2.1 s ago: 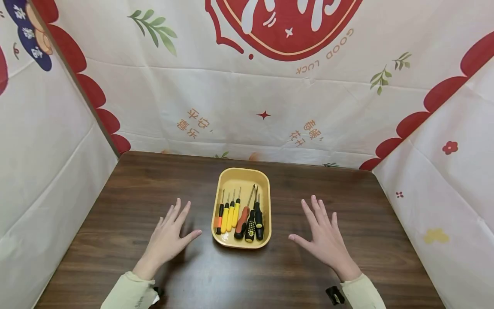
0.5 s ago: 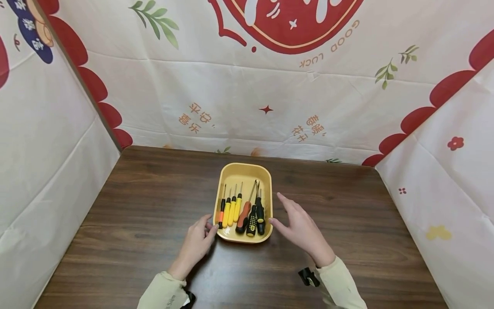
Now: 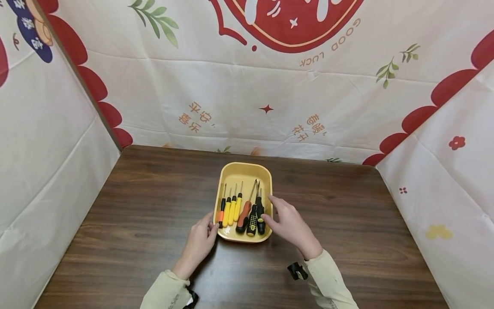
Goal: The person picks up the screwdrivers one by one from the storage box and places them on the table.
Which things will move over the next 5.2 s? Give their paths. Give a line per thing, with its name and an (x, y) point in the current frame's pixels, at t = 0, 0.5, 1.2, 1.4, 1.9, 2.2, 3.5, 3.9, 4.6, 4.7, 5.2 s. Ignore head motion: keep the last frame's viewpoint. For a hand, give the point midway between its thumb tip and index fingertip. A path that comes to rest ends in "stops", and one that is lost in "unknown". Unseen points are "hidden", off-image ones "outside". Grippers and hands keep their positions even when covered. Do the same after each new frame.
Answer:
right hand: (273, 205) (266, 206) (262, 209) (262, 211) (263, 214) stops

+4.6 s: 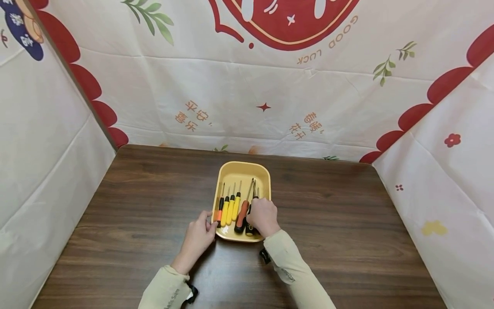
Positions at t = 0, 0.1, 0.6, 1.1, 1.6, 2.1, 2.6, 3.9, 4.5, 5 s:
black screwdriver with small yellow marks: (255, 198) (256, 198) (255, 197) (257, 197) (258, 197) (265, 195) (272, 193) (289, 195) (288, 200) (284, 202)
right hand: (262, 213) (262, 213) (263, 211) (266, 211) (265, 205) (272, 202) (280, 199) (298, 202) (296, 207) (292, 207)

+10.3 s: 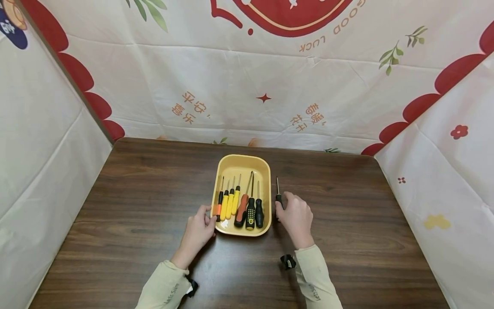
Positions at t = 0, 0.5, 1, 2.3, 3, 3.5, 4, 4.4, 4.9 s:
right hand: (289, 197) (285, 184) (269, 179) (255, 194) (253, 196) stops

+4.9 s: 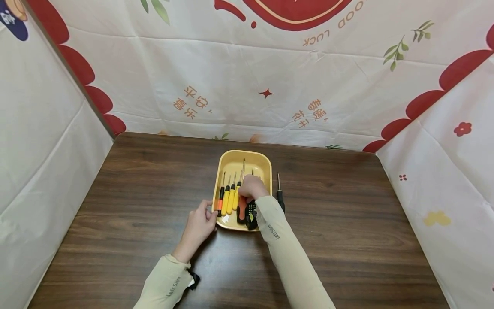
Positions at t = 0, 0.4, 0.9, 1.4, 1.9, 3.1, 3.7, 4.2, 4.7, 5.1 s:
large orange and black screwdriver: (242, 194) (242, 194) (243, 191) (246, 188) (253, 184) (283, 181) (295, 185) (300, 189) stops
right hand: (252, 194) (251, 194) (252, 192) (256, 188) (264, 183) (290, 175) (304, 182) (308, 185) (310, 189) (309, 191)

